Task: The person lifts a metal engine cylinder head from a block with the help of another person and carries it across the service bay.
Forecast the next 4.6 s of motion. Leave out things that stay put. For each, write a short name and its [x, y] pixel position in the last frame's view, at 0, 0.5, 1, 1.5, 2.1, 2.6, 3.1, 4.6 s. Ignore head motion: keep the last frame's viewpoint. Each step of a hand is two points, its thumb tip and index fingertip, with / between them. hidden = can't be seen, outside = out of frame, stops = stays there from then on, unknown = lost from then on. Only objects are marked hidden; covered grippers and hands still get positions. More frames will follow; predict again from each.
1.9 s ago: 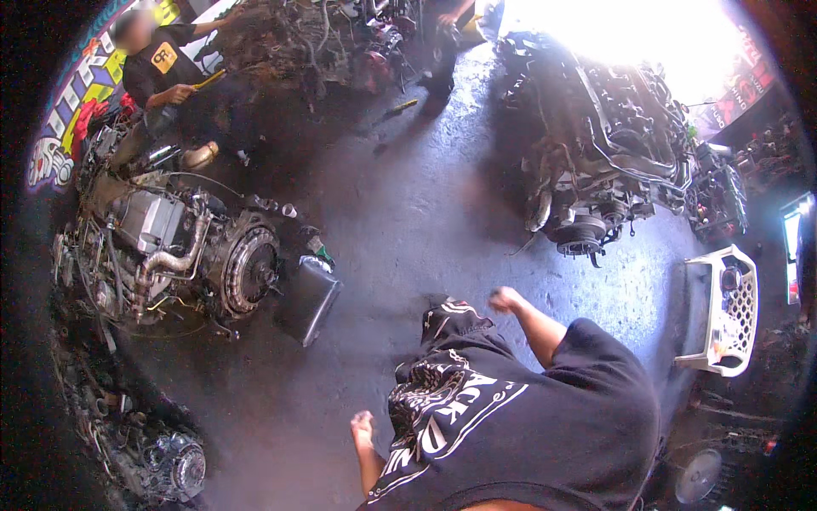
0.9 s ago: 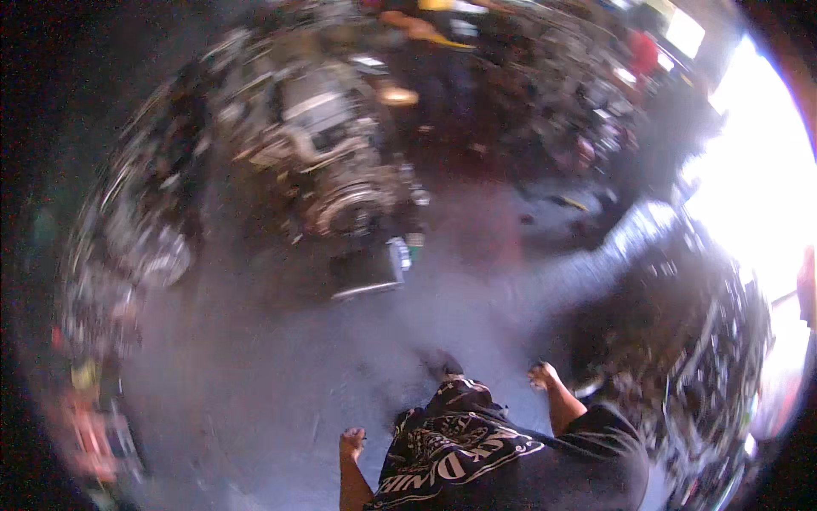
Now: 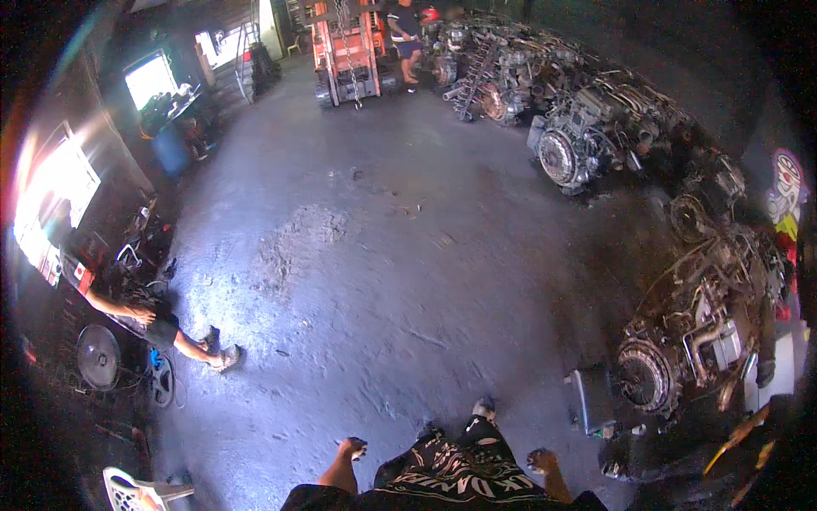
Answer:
left hand: [368, 447]/[371, 443] [393, 368]/[391, 369] [366, 383]/[371, 388] [318, 364]/[322, 367] [310, 283]/[309, 288] [301, 315]/[302, 312] [271, 267]/[273, 270] [370, 114]/[371, 116]
right hand: [537, 449]/[527, 452] [529, 397]/[524, 403] [477, 260]/[480, 262] [424, 268]/[429, 268] [355, 52]/[358, 44] [320, 33]/[313, 25] [302, 50]/[301, 38] [415, 133]/[418, 137]

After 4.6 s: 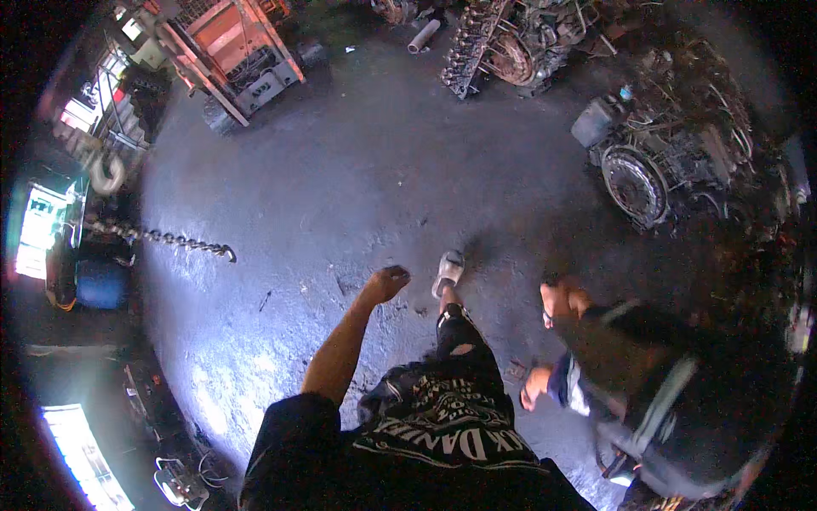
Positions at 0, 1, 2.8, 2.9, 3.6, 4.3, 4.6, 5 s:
metal engine cylinder head: [472, 46] [472, 46] [472, 46] [472, 46] [472, 46] [472, 46] outside outside
left hand: [414, 281]/[414, 274] outside [402, 16]/[399, 21] [404, 13]/[402, 17] outside outside outside outside
right hand: [543, 354]/[544, 350] [559, 129]/[559, 135] outside outside outside outside outside outside

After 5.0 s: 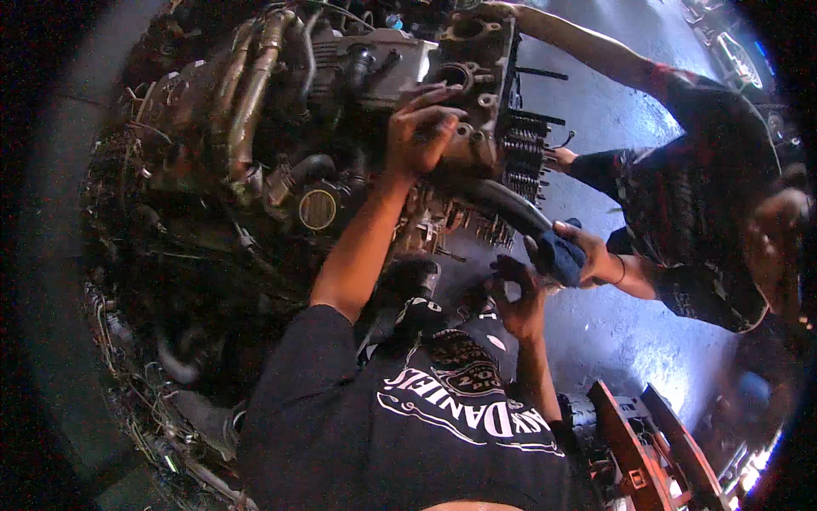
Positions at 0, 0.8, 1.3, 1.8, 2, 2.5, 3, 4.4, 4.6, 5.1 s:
metal engine cylinder head: [492, 128] [564, 167] [593, 196] [593, 198] [586, 198] [582, 197] [597, 201] [581, 203] [586, 210] [582, 248]
left hand: [451, 120]/[457, 111] [576, 158]/[599, 145] [654, 146]/[657, 143] [663, 166]/[665, 163] [658, 164]/[657, 155] [666, 160]/[664, 150] [689, 167]/[690, 154] [675, 206]/[668, 190] [683, 218]/[676, 205] [682, 286]/[674, 287]
right hand: [491, 285]/[500, 263] [571, 159]/[594, 146] [662, 191]/[670, 189] [659, 192]/[677, 180] [678, 195]/[686, 178] [663, 187]/[674, 174] [693, 187]/[699, 178] [667, 187]/[671, 174] [672, 197]/[676, 183] [666, 265]/[672, 252]

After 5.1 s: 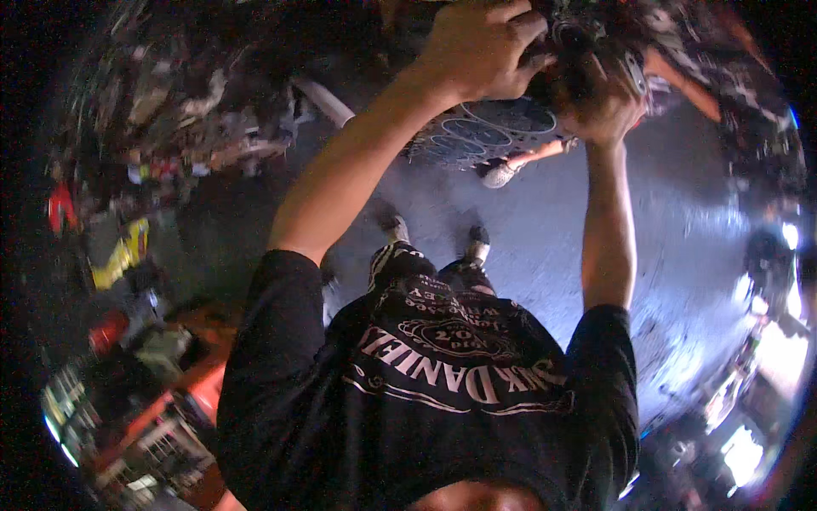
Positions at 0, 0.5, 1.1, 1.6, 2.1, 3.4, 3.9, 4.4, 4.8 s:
metal engine cylinder head: [500, 112] [427, 105] [390, 112] [388, 115] [469, 107] [430, 143] [413, 147] [410, 188] [508, 177]
left hand: [551, 49]/[538, 26] outside outside outside outside [388, 26]/[359, 15] [344, 45]/[317, 41] [367, 63]/[341, 36] [610, 114]/[601, 84]
right hand: [556, 64]/[575, 40] [422, 61]/[429, 31] [403, 37]/[411, 5] [406, 42]/[414, 11] [543, 13]/[546, 1] [426, 28]/outside [425, 39]/[404, 2] [430, 81]/[432, 46] [621, 107]/[627, 83]

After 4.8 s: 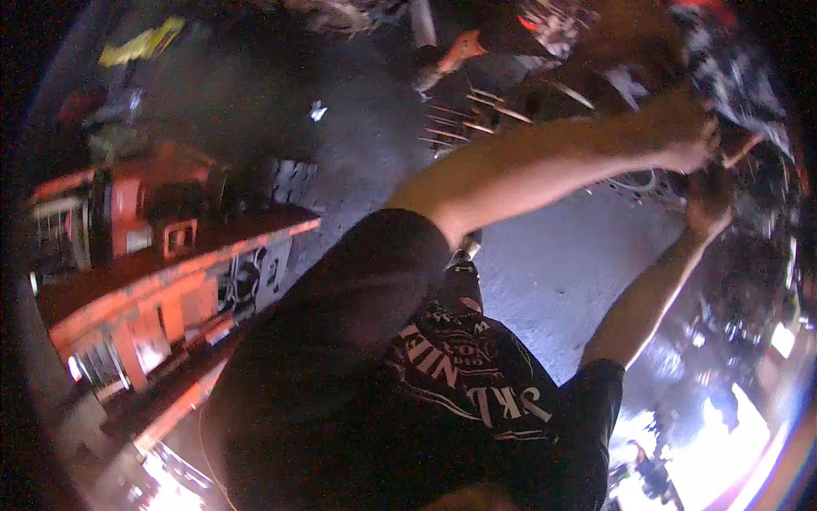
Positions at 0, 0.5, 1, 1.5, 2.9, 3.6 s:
metal engine cylinder head: [587, 147] [579, 137] [636, 213] [668, 326] [606, 457] [426, 476]
left hand: [702, 153]/[706, 133] [677, 94]/[663, 70] unknown
right hand: [699, 164]/[713, 154] [678, 88]/[693, 77] [761, 166]/[784, 157] [738, 329]/[753, 315] [664, 436]/[688, 437] [478, 505]/[512, 510]

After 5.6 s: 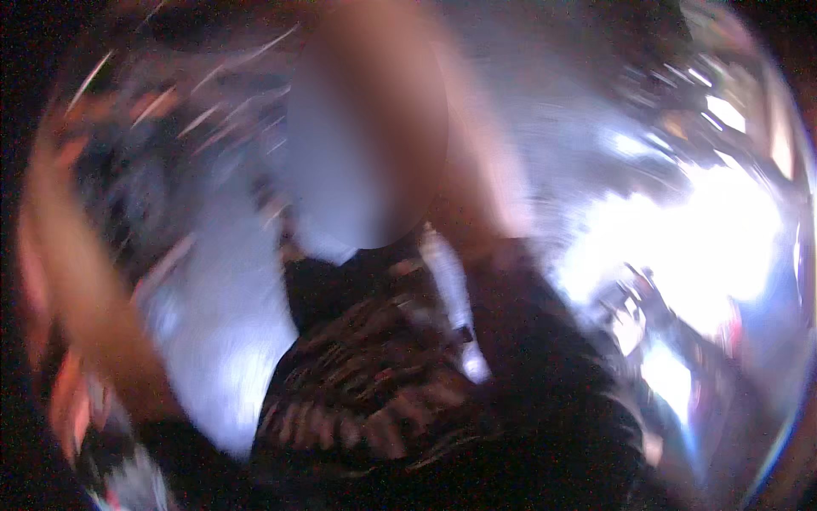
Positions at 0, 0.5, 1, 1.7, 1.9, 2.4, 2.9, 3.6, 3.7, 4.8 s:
metal engine cylinder head: [211, 102] [445, 135] [356, 172] [288, 433] [404, 430] [441, 419] [295, 482] [440, 459] [436, 459] [374, 497]

